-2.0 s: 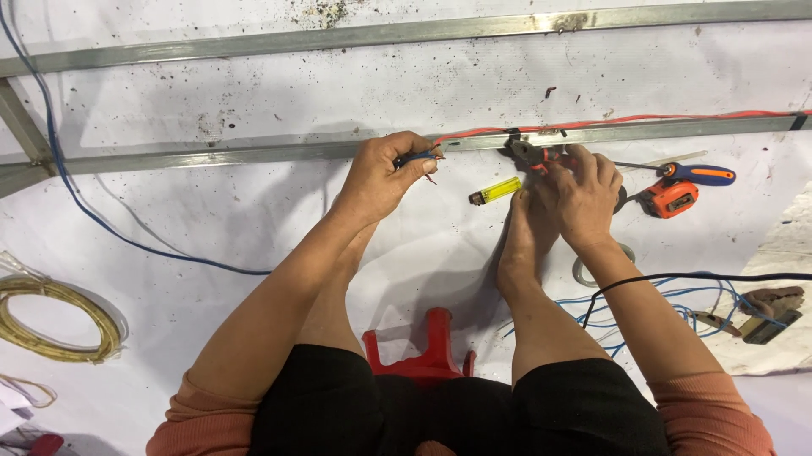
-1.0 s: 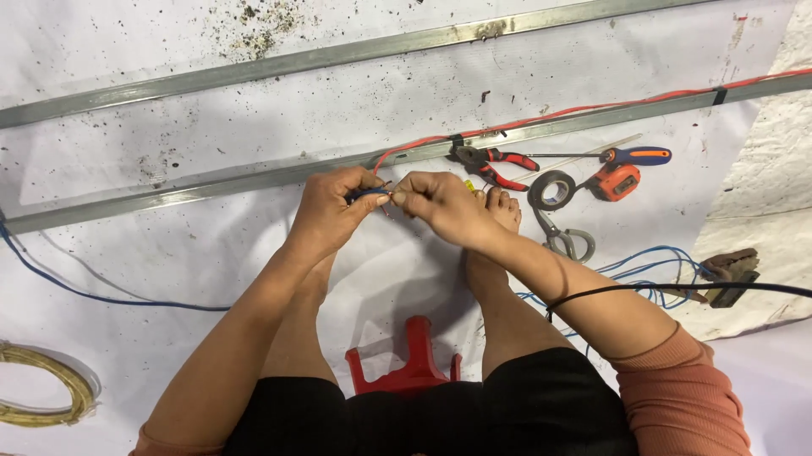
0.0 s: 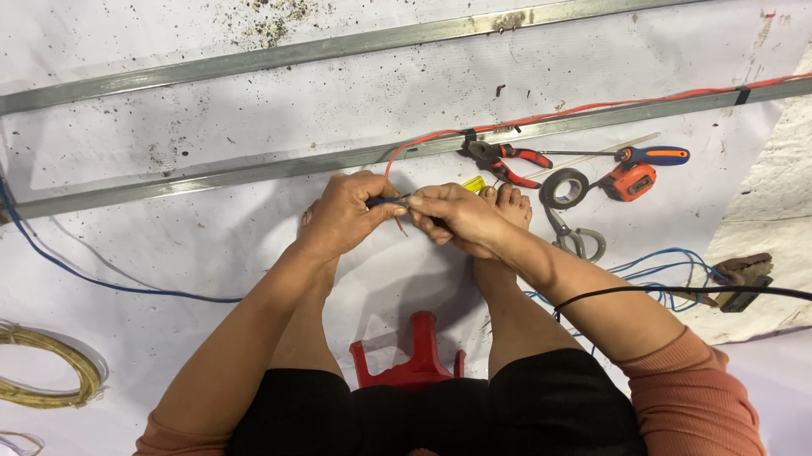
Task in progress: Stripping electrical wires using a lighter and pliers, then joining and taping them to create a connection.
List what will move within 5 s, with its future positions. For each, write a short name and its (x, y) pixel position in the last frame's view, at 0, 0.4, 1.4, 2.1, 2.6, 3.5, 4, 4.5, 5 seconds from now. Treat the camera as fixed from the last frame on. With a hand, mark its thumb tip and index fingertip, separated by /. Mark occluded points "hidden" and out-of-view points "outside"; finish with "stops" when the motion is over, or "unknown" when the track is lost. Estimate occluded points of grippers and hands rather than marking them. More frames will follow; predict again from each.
red-handled pliers: (500, 158) (497, 154) (455, 175) (455, 175) (452, 174) (452, 178) (448, 181) (449, 208) (450, 176)
dark blue wire: (51, 257) (40, 254) (29, 253) (27, 251) (25, 252) (23, 255) (22, 253) (20, 254) outside
left hand: (404, 209)/(402, 200) (396, 182)/(397, 172) (390, 173)/(388, 167) (394, 176)/(394, 170) (394, 181)/(393, 176) (387, 177)/(386, 174) (395, 182)/(391, 175) (398, 186)/(397, 180) (393, 166)/(393, 162)
right hand: (408, 198)/(415, 217) (513, 179)/(525, 166) (483, 175)/(483, 179) (486, 177)/(481, 175) (483, 174)/(481, 176) (494, 191)/(474, 175) (483, 182)/(468, 177) (474, 244)/(461, 238) (483, 190)/(469, 179)

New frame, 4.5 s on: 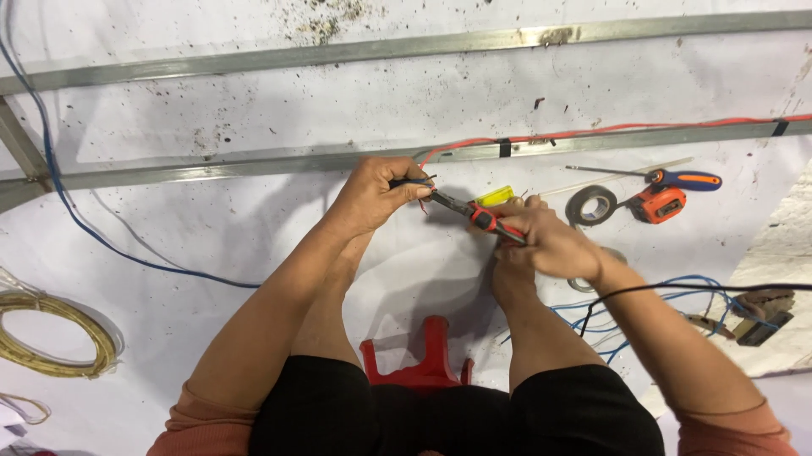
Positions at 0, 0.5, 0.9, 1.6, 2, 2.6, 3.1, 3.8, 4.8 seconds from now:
red-handled pliers: (480, 215) (484, 189) (507, 158) (525, 229) (517, 237) (498, 282) (578, 322) stops
dark blue wire: (79, 222) (47, 236) (37, 202) (55, 247) (29, 265) (20, 256) (48, 252) (83, 182) (95, 180)
red wire: (552, 136) (563, 140) (609, 112) (569, 177) (574, 180) (583, 161) (592, 159) (593, 160) (590, 152)
left hand: (431, 190)/(431, 184) (428, 170)/(428, 166) (434, 111)/(436, 104) (412, 158)/(415, 149) (419, 166)/(425, 153) (411, 158)/(420, 142) (420, 162)/(426, 147) (405, 193)/(406, 174) (416, 193)/(415, 189)
right hand: (501, 253)/(489, 246) (515, 201)/(502, 189) (521, 189)/(506, 153) (508, 253)/(509, 211) (509, 255)/(510, 219) (480, 213)/(480, 188) (447, 166)/(445, 161) (496, 227)/(497, 213) (569, 219)/(581, 214)

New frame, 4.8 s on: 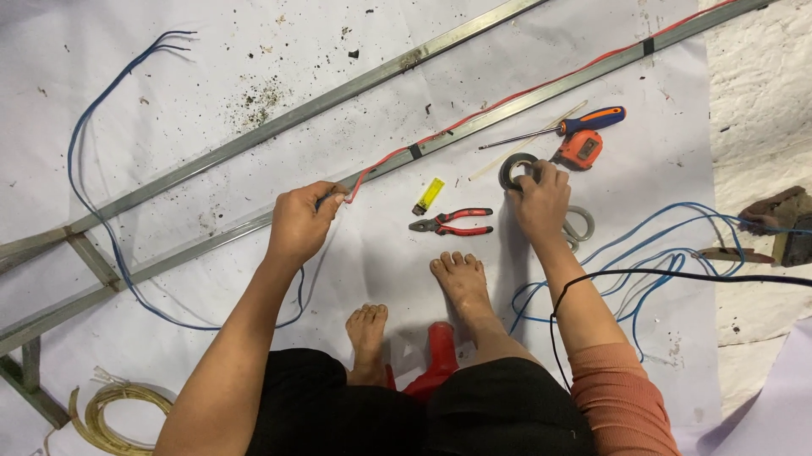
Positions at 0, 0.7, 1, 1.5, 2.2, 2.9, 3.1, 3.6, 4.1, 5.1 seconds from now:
black electrical tape roll: (519, 172) (447, 204) (413, 230) (399, 220) (400, 218) (402, 222) (403, 224) (411, 245) (381, 259) (354, 244)
dark blue wire: (114, 243) (114, 265) (107, 272) (109, 274) (107, 271) (107, 271) (107, 271) (117, 266) (104, 263) (113, 255)
red wire: (459, 123) (448, 128) (440, 129) (441, 128) (432, 133) (432, 133) (432, 133) (448, 133) (430, 131) (429, 137)
left hand: (336, 198)/(339, 198) (372, 223)/(374, 182) (419, 262)/(422, 187) (418, 253)/(398, 185) (419, 244)/(396, 185) (424, 254)/(398, 196) (421, 258)/(401, 198) (279, 137)/(255, 117) (303, 175)/(308, 171) (343, 228)/(342, 217)
right hand: (514, 191)/(520, 183) (474, 188)/(459, 202) (436, 215)/(428, 232) (421, 229)/(423, 215) (423, 218)/(424, 217) (415, 228)/(420, 207) (419, 226)/(422, 222) (435, 239)/(431, 245) (387, 259)/(395, 259) (347, 230)/(352, 231)

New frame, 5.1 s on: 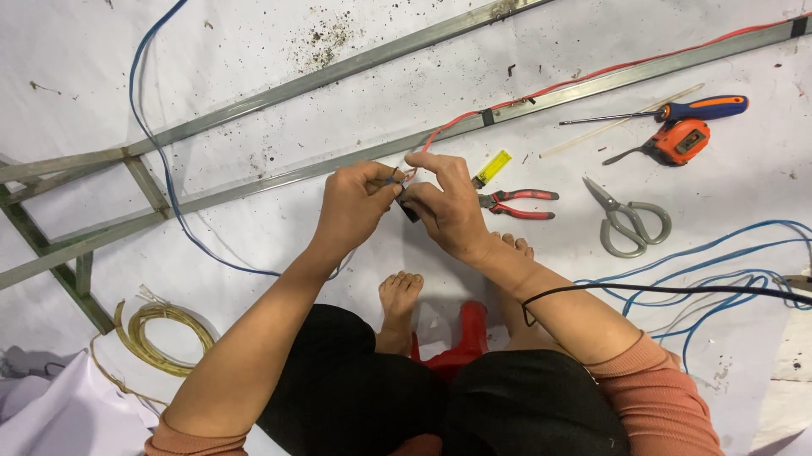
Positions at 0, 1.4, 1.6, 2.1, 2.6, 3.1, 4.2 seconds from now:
black electrical tape roll: (410, 209) (399, 204) (398, 201) (398, 209) (396, 216) (399, 224) (394, 218)
left hand: (398, 190)/(398, 178) (388, 194)/(387, 182) (388, 196)/(388, 187) (386, 195)/(388, 183) (382, 199)/(384, 196) stops
right hand: (404, 193)/(408, 195) (392, 204)/(399, 206) (396, 196)/(403, 196) (399, 198)/(405, 201) (399, 189)/(402, 195) (397, 194)/(400, 193) (388, 190)/(392, 174)

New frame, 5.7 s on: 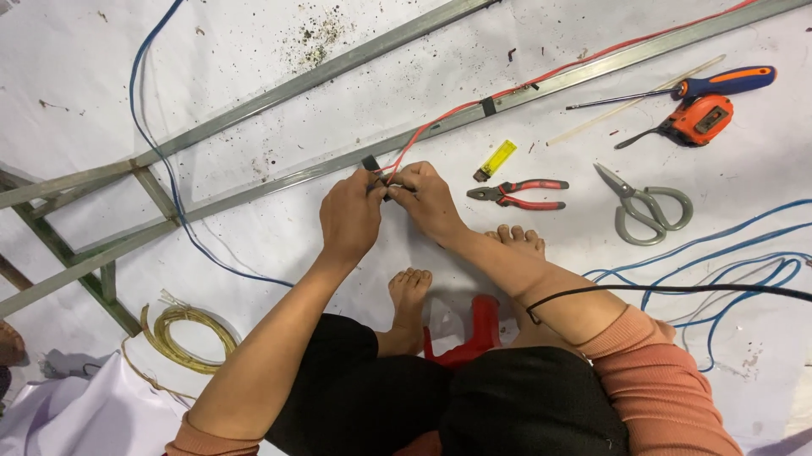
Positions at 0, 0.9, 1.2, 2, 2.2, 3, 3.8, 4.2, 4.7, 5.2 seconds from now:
black electrical tape roll: (372, 167) (384, 151) (388, 166) (389, 194) (395, 202) (396, 227) (398, 214) (393, 205) stops
left hand: (379, 189)/(376, 191) (376, 188)/(377, 187) (382, 188)/(379, 186) (374, 187)/(379, 187) (376, 189)/(386, 186) (404, 192)/(397, 202) (392, 199)/(383, 190) (387, 189)/(378, 188) (384, 178)/(371, 184) (377, 184)/(369, 188)
right hand: (393, 188)/(391, 183) (386, 126)/(399, 118) (372, 149)/(393, 127) (407, 205)/(410, 203) (409, 217)/(412, 213) (406, 227)/(407, 229) (405, 224)/(412, 225) (404, 225)/(407, 218) (398, 227)/(403, 211) (398, 224)/(401, 211)

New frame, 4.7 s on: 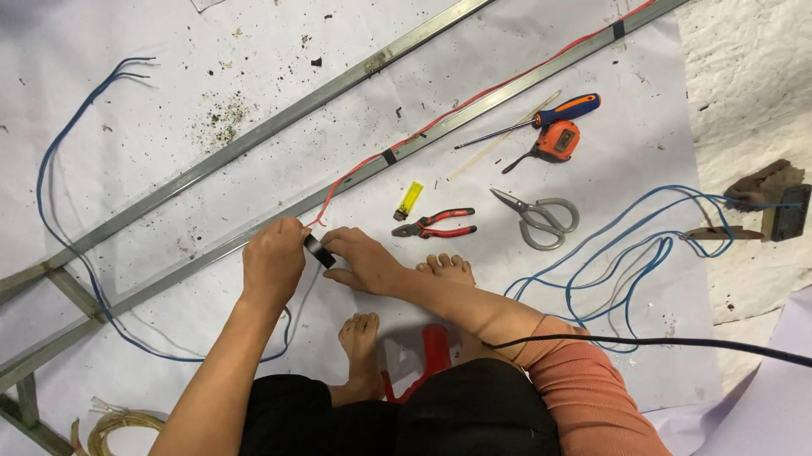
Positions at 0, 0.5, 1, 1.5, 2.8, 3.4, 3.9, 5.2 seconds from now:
black electrical tape roll: (318, 251) (316, 249) (323, 241) (282, 216) (307, 235) (325, 260) (319, 241) (317, 226)
left hand: (304, 230)/(292, 238) (298, 236)/(290, 242) (304, 228)/(295, 234) (293, 241)/(287, 235) (290, 237)/(300, 237) (320, 239)/(322, 241) (305, 246)/(307, 233) (320, 253)/(301, 229)
right hand: (323, 272)/(326, 256) (325, 270)/(325, 257) (332, 257)/(326, 241) (347, 224)/(332, 215) (330, 257)/(314, 229) (329, 282)/(334, 270) (328, 264)/(323, 250) (320, 217)/(310, 176)

